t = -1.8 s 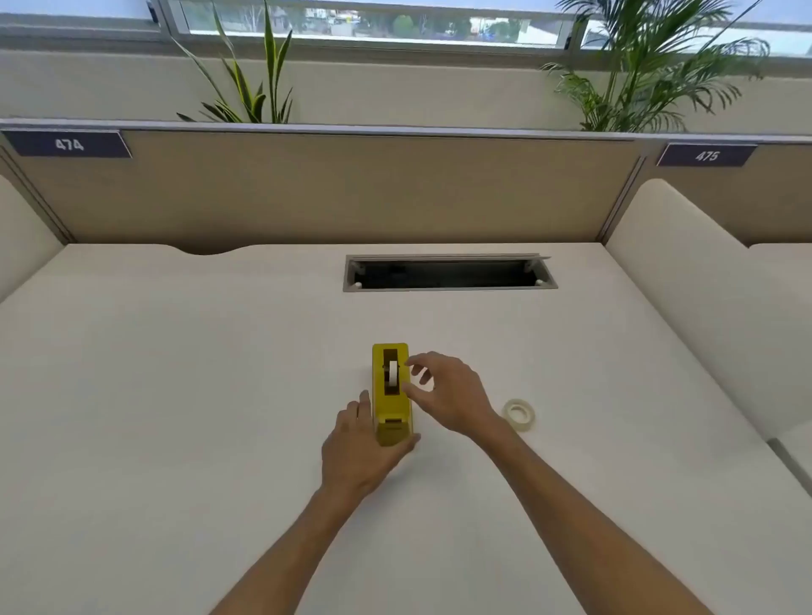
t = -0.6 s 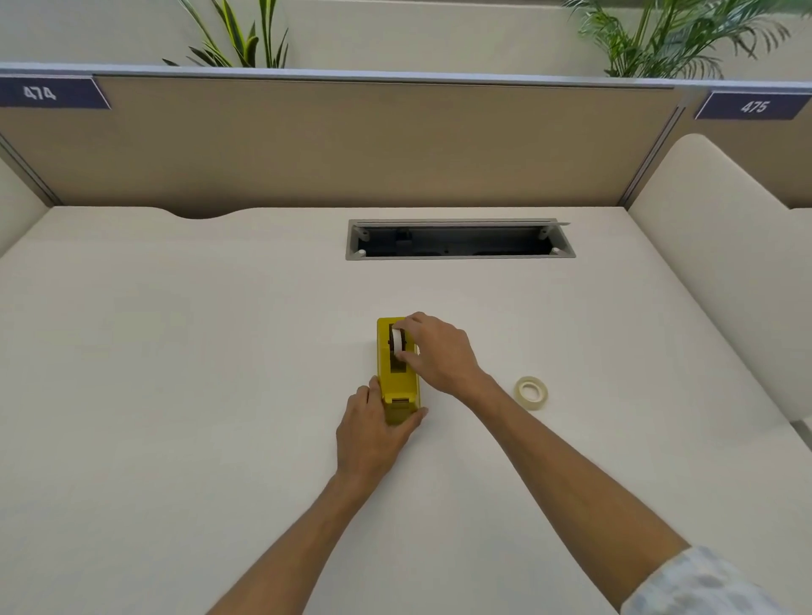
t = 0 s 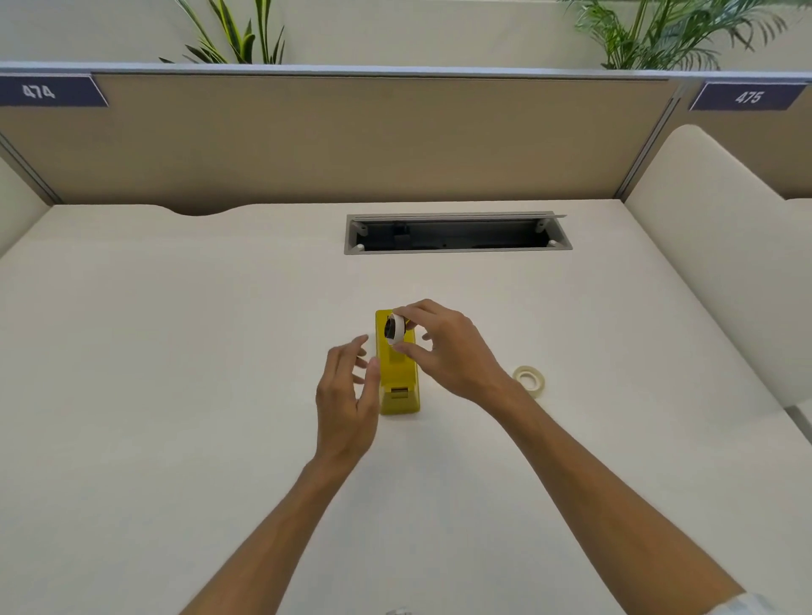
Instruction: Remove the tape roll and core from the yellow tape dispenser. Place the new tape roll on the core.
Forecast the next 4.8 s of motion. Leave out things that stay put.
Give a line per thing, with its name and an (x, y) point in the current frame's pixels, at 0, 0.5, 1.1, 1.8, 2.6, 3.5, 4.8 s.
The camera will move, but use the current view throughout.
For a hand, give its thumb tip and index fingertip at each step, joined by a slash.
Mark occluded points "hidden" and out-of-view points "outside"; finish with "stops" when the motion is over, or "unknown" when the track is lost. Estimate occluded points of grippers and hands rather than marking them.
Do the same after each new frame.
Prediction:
small white tape roll: (398, 330) (407, 368) (452, 387) (465, 392) hidden (466, 393) (466, 393)
black plastic tape core: (391, 330) (396, 366) (395, 389) (394, 391) (418, 391) (421, 406) (435, 400)
cream tape roll: (528, 380) (528, 380) (528, 380) (528, 380) (528, 380) (526, 382) (451, 401)
left hand: (373, 359)/(369, 338) (393, 376)/(394, 350) (387, 396)/(390, 378) (382, 398)/(393, 374) (406, 399)/(406, 366) (414, 416)/(422, 391) (427, 409)/(430, 381)
right hand: (395, 345)/(393, 314) (405, 387)/(398, 345) (450, 402)/(451, 365) (458, 404)/(465, 366) (423, 399)/(420, 376) (519, 395)/(534, 365) (452, 418)/(454, 380)

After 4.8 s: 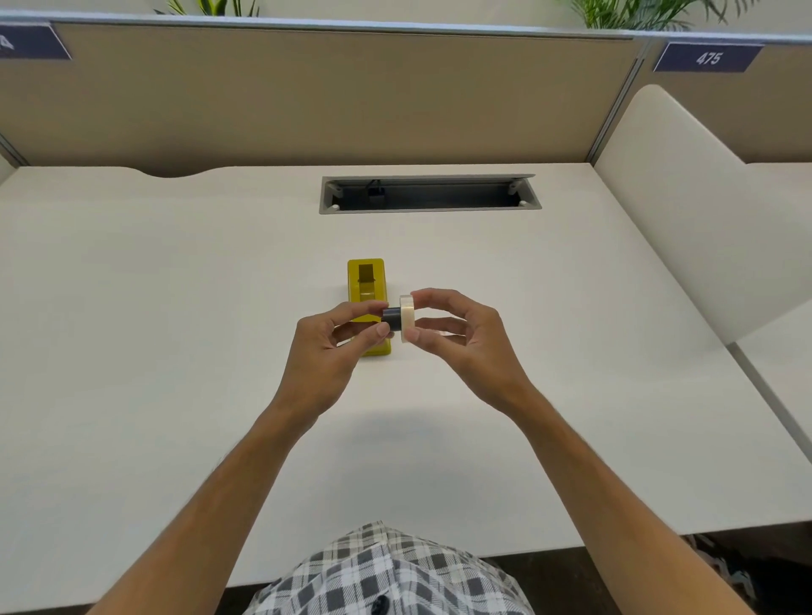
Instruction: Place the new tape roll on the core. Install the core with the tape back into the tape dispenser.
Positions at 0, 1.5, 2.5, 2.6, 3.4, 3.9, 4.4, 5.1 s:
black plastic tape core: (393, 318) (393, 315) (367, 299) (368, 297) (362, 275) stops
cream tape roll: (407, 318) (402, 318) (374, 296) (374, 293) (364, 269) stops
left hand: (386, 325)/(389, 302) (409, 339)/(401, 290) (378, 321)/(372, 278) (381, 318)/(373, 279) (344, 360)/(323, 327) (341, 357)/(321, 326) (341, 357)/(321, 325) (359, 356)/(329, 319)
right hand: (407, 330)/(410, 298) (390, 316)/(399, 310) (366, 300)/(381, 298) (369, 298)/(383, 298) (362, 276)/(373, 279) (363, 278)/(371, 285) (363, 283)/(372, 291) (360, 275)/(375, 282)

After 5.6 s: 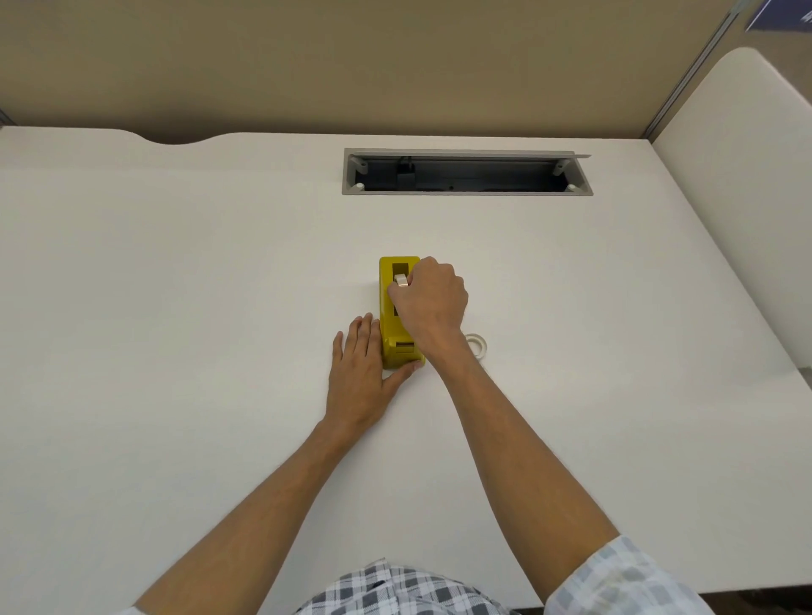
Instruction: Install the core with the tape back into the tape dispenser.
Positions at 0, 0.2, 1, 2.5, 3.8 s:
left hand: (415, 360)/(375, 318) (416, 358)/(376, 318) (384, 331)/(360, 289) (408, 303)/(400, 270) (407, 296)/(398, 267)
right hand: (396, 282)/(412, 284) (388, 286)/(407, 265) (405, 285)/(412, 264) (407, 275)/(411, 279) (413, 287)/(410, 295)

